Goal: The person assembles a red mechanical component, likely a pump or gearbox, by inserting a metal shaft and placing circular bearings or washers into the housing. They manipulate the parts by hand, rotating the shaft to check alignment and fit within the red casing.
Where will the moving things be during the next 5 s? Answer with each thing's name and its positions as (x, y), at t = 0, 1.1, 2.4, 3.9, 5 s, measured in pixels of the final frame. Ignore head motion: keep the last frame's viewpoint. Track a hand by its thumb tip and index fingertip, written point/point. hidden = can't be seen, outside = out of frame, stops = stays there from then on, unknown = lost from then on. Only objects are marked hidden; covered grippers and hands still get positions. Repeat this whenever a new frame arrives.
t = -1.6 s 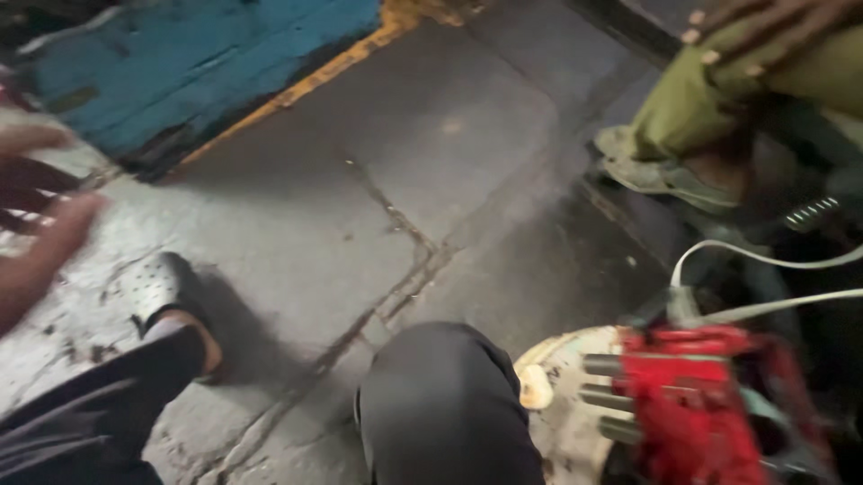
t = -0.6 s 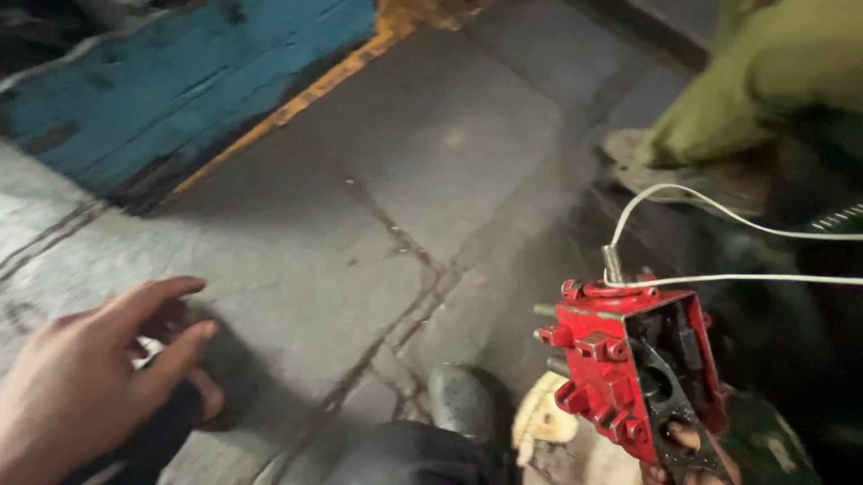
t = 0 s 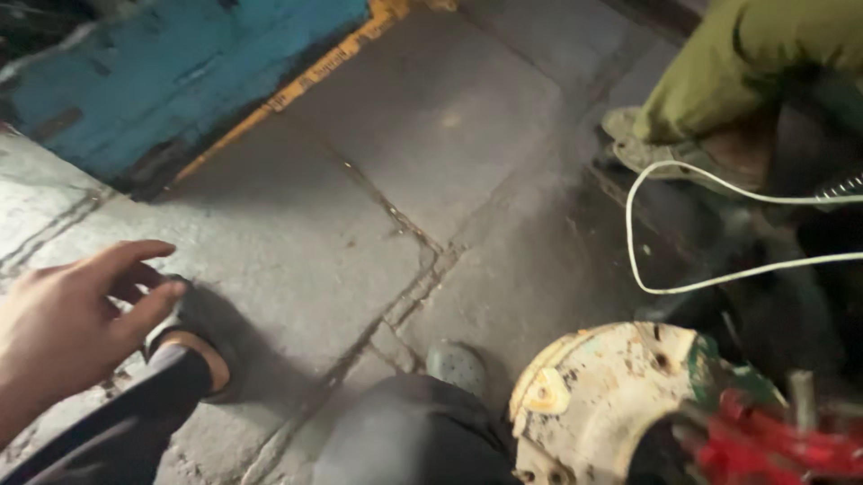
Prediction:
red pump housing with crankshaft: (782, 445) (379, 284) (371, 270) (332, 275) (333, 261)
black metal bracket with holes: hidden (412, 310) (367, 238) stops
left hand: (170, 295)/(162, 257) (285, 330)/(265, 259) (357, 331)/(313, 259) (324, 320)/(290, 263) (329, 315)/(287, 266)
right hand: (621, 374)/(608, 360) (416, 293)/(412, 287) (424, 220)/(418, 194) (838, 400)/(789, 410) (582, 341)/(573, 364)

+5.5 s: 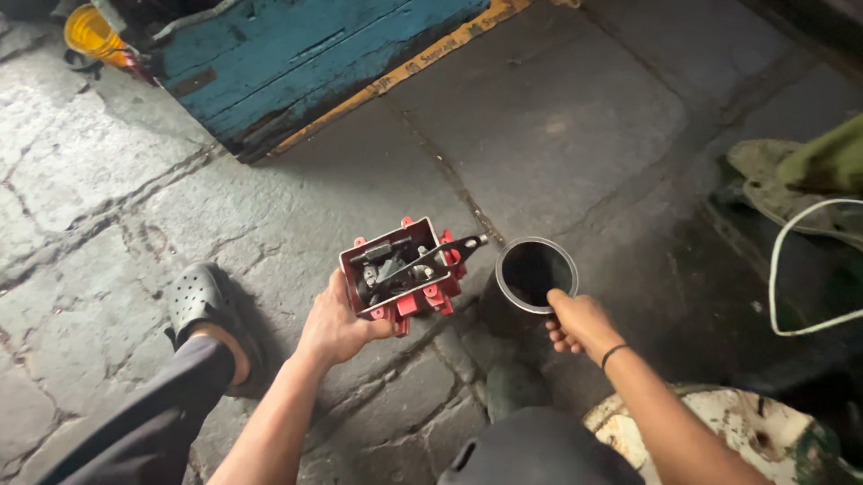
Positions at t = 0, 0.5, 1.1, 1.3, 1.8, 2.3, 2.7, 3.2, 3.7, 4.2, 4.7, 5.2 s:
red pump housing with crankshaft: (398, 272) (403, 270) (417, 270) (419, 276) (422, 274) (420, 274) (420, 272) (430, 279) (429, 274) (410, 271) (417, 275) (368, 291)
black metal bracket with holes: (431, 256) (431, 256) (460, 267) (463, 267) (448, 277) (447, 269) (418, 363) (321, 402) (296, 366) stops
round metal can: (535, 279) (523, 304) stops
short metal plunger rod: (376, 252) (376, 252) (376, 252) (376, 252) (376, 252) (376, 252) (376, 252) (376, 252) (376, 252) (394, 264) (373, 407) (364, 416)
left hand: (392, 327)/(356, 270) (395, 326)/(357, 264) (406, 328)/(365, 264) (410, 332)/(365, 262) (414, 335)/(364, 272) (416, 338)/(366, 270) (398, 335)/(368, 267) (385, 301)/(373, 267) (386, 306)/(369, 265) (387, 298)/(367, 238) (376, 277)/(367, 243) (316, 300)/(324, 245)
right hand: (550, 299)/(553, 331) (571, 260)/(571, 270) (516, 252)/(526, 249) (522, 247)/(511, 241) (486, 261)/(486, 265) (497, 224)/(490, 237) (482, 287)/(479, 302) (384, 384)/(388, 376) (398, 337)/(407, 338) (413, 274)/(425, 255) (401, 411)/(406, 396) (390, 321)/(399, 314)

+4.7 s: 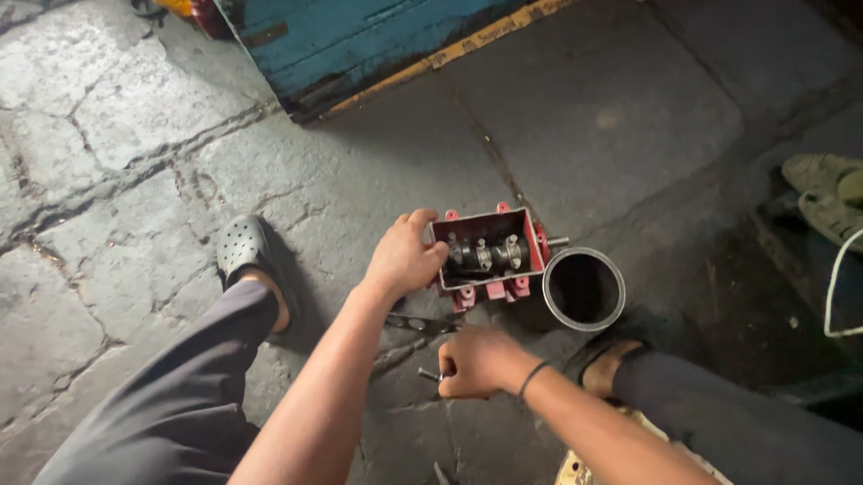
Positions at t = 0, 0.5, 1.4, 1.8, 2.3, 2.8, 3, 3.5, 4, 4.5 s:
round metal bearing cover: hidden hidden (453, 280) (423, 371) (444, 342) stops
round metal bearing cover with dark seal: hidden hidden hidden hidden hidden (459, 277) (462, 348) (405, 346) stops
left hand: (440, 248)/(431, 213) (407, 263)/(415, 209) (390, 269)/(390, 230) (414, 285)/(414, 249) (427, 293)/(419, 263) (411, 294)/(416, 256) (405, 297)/(418, 263) (405, 299)/(420, 269) (406, 305)/(418, 278) (416, 299)/(423, 253)
right hand: (450, 382)/(454, 367) (453, 292)/(461, 287) (483, 271)/(486, 262) (443, 328)/(446, 320) (473, 271)/(477, 262) (485, 271)/(491, 265) (466, 332)/(467, 322) (507, 233)/(499, 224) (495, 234)/(493, 233) (496, 236)/(500, 239)

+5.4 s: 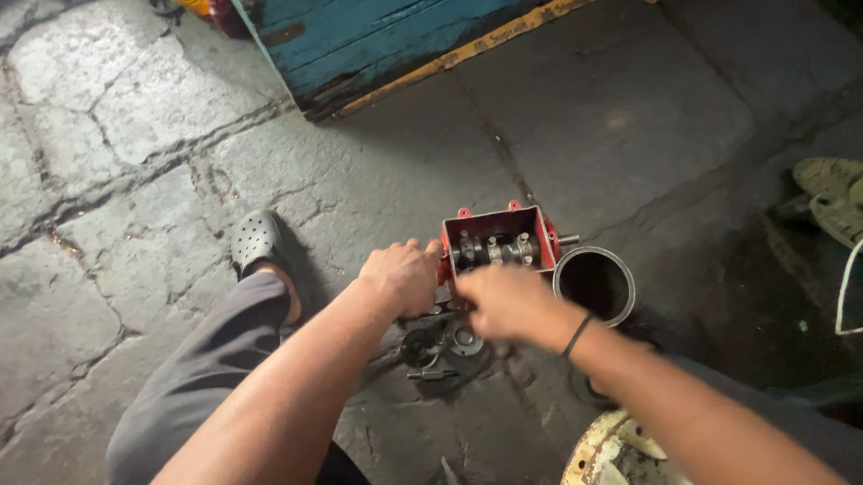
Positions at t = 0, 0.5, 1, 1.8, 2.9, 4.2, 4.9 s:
red pump housing with crankshaft: (498, 247) (482, 246) stops
small dark sealing ring: (445, 337) (438, 358) stops
left hand: (422, 292)/(432, 255) (418, 289)/(432, 257) (420, 291)/(432, 264) (460, 259)/(460, 247) (462, 255)/(461, 243) (459, 256)/(454, 253) (456, 260)/(455, 242)
right hand: (469, 318)/(474, 304) (485, 239)/(494, 231) (490, 243)/(491, 237) (491, 241)/(487, 232) (485, 240)/(483, 233) (481, 247)/(478, 243) (486, 241)/(481, 234)

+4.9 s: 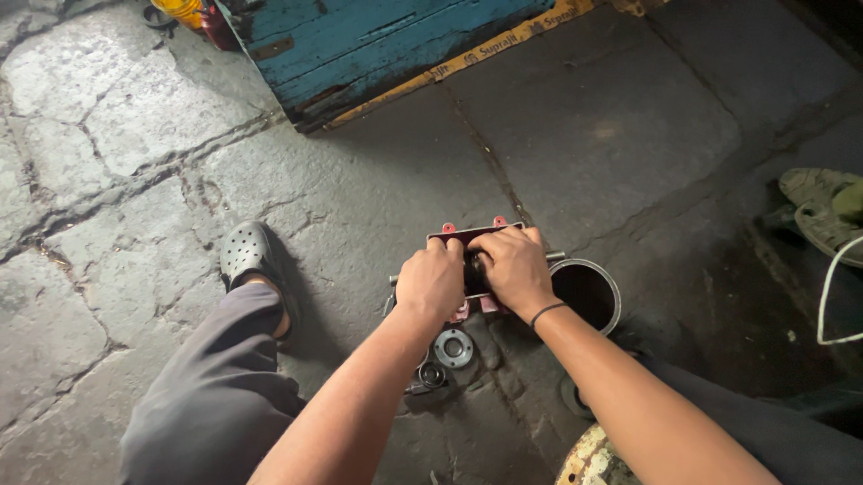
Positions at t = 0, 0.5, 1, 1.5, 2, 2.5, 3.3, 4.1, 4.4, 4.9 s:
left hand: (449, 273)/(448, 255) (447, 273)/(447, 254) (445, 277)/(443, 257) (457, 285)/(451, 260) (456, 280)/(450, 260) (460, 288)/(450, 263) (456, 272)/(449, 258) (456, 273)/(456, 260) (432, 232)/(435, 227) (445, 254)/(445, 258)
right hand: (479, 254)/(474, 247) (536, 216)/(529, 209) (490, 266)/(485, 265) (496, 272)/(488, 269) (493, 264)/(488, 268) (495, 266)/(493, 267) (494, 274)/(488, 267) (493, 272)/(488, 268) (481, 279)/(487, 268) (488, 271)/(484, 267)

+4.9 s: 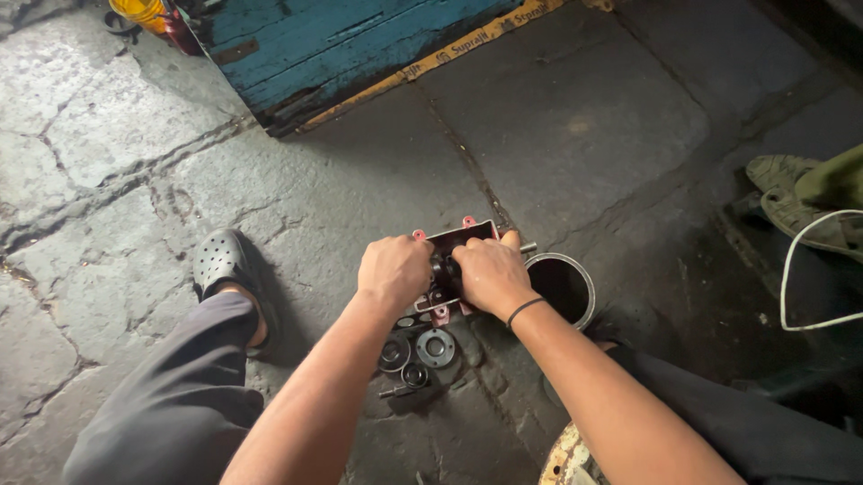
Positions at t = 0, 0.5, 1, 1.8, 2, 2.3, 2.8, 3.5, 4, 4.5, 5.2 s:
left hand: (423, 256)/(424, 260) (418, 250)/(416, 243) (423, 257)/(415, 248) (415, 268)/(421, 254) (418, 253)/(416, 245) (417, 264)/(422, 253) (416, 271)/(421, 256) (421, 260)/(420, 249) (430, 262)/(413, 256) (432, 269)/(415, 266) (344, 322)/(323, 325)
right hand: (467, 271)/(464, 267) (471, 274)/(463, 268) (471, 277)/(464, 270) (471, 278)/(465, 272) (471, 278)/(465, 271) (470, 280)/(464, 271) (469, 280)/(464, 272) (471, 280)/(464, 271) (471, 279)/(464, 272) (466, 271)/(462, 271) (455, 285)/(464, 272)

